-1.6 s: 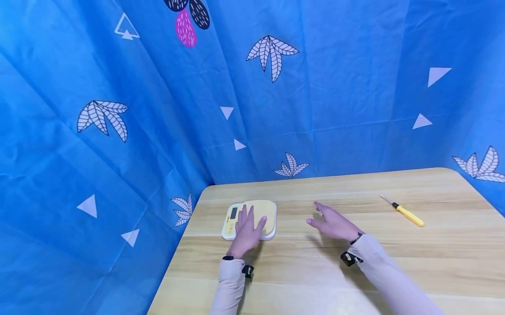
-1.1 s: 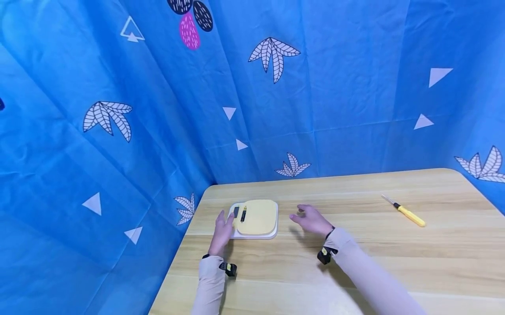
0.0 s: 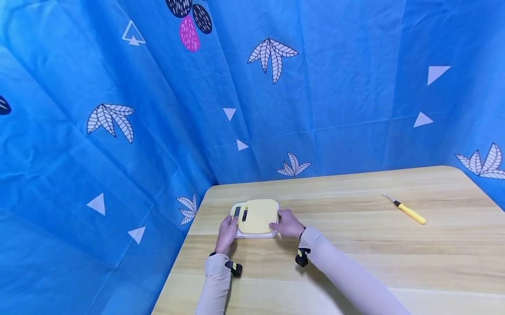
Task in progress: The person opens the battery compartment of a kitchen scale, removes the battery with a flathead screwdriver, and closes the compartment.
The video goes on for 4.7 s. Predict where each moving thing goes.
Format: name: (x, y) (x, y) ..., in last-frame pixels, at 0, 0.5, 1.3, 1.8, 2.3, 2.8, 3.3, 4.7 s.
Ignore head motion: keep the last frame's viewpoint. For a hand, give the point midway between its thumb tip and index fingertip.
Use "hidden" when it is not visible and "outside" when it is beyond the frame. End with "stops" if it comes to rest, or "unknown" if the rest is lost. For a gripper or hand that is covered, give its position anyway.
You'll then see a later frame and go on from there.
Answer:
yellow and white kitchen scale: (255, 219) (257, 219) (270, 221) (281, 224) (283, 223) (284, 224) (284, 224) (305, 235)
left hand: (228, 217) (232, 220) (248, 226) (259, 231) (247, 220) (253, 211) (258, 214) (284, 244)
right hand: (267, 220) (272, 222) (286, 217) (299, 216) (310, 217) (305, 231) (305, 230) (326, 214)

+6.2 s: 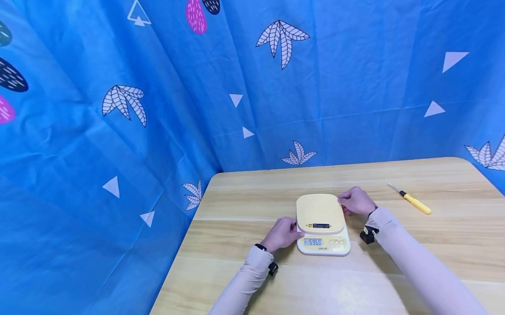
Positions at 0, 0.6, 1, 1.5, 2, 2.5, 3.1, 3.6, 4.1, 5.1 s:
yellow and white kitchen scale: (322, 224) (323, 224) (323, 223) (323, 224) (323, 223) (323, 217) (322, 204) (323, 201) (325, 208) (327, 226)
left hand: (300, 235) (302, 233) (293, 218) (297, 216) (297, 215) (298, 210) (295, 196) (295, 199) (297, 211) (299, 237)
right hand: (335, 200) (338, 201) (343, 212) (342, 218) (342, 216) (343, 209) (344, 195) (347, 199) (350, 213) (354, 238)

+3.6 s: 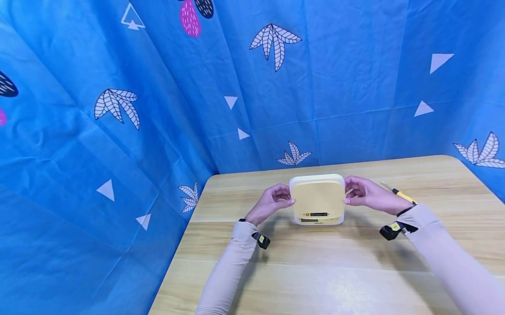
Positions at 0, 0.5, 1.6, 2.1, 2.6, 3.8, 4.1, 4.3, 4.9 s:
yellow and white kitchen scale: (318, 200) (320, 207) (322, 225) stops
left hand: (291, 198) (293, 211) (295, 236) (297, 235) (295, 220) (300, 200) (299, 201) (296, 203) (290, 212)
right hand: (341, 198) (344, 211) (348, 236) (345, 240) (349, 224) (348, 244) (348, 244) (350, 242) (354, 230)

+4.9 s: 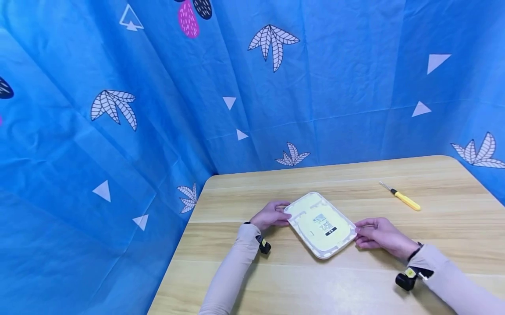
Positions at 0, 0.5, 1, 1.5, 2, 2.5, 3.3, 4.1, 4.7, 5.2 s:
small white battery cover: (313, 232) (319, 232) (325, 232) stops
left hand: (289, 212) (288, 219) (290, 223) (296, 226) (297, 226) (288, 220) stops
right hand: (352, 230) (352, 220) (349, 212) (345, 206) (345, 205) (344, 206) (344, 206) (336, 208) (328, 231) (327, 236)

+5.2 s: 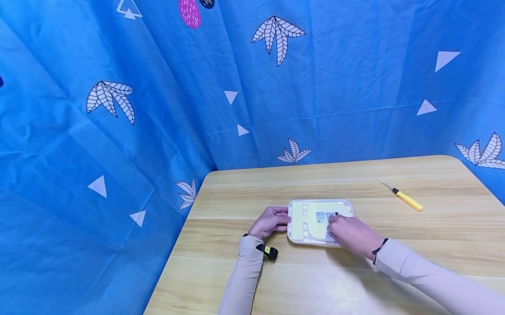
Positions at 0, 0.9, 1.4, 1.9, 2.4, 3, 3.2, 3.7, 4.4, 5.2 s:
small white battery cover: (327, 230) (326, 230) (325, 229) (327, 225) (331, 220) (351, 218) (358, 219) (376, 226) (385, 240) (383, 240)
right hand: (329, 236) (331, 238) (332, 237) (329, 230) (333, 224) (353, 216) (361, 219) (380, 229) (388, 246) (390, 249)

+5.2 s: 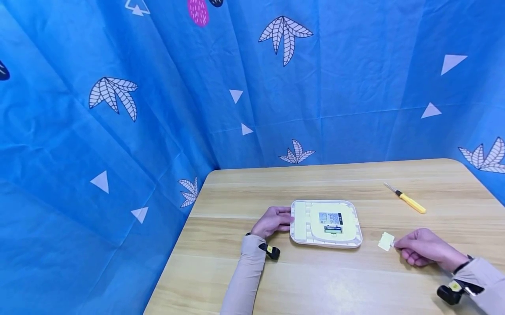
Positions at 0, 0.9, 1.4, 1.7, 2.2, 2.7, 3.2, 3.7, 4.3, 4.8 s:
yellow-handled screwdriver: (406, 199) (406, 199) (406, 199) (407, 199) (407, 199) (404, 193) (398, 196) (393, 198) (385, 200) (373, 202)
right hand: (393, 250) (426, 210) (420, 210) (418, 211) (418, 210) (414, 195) (410, 190) (401, 191) (390, 192) (377, 196)

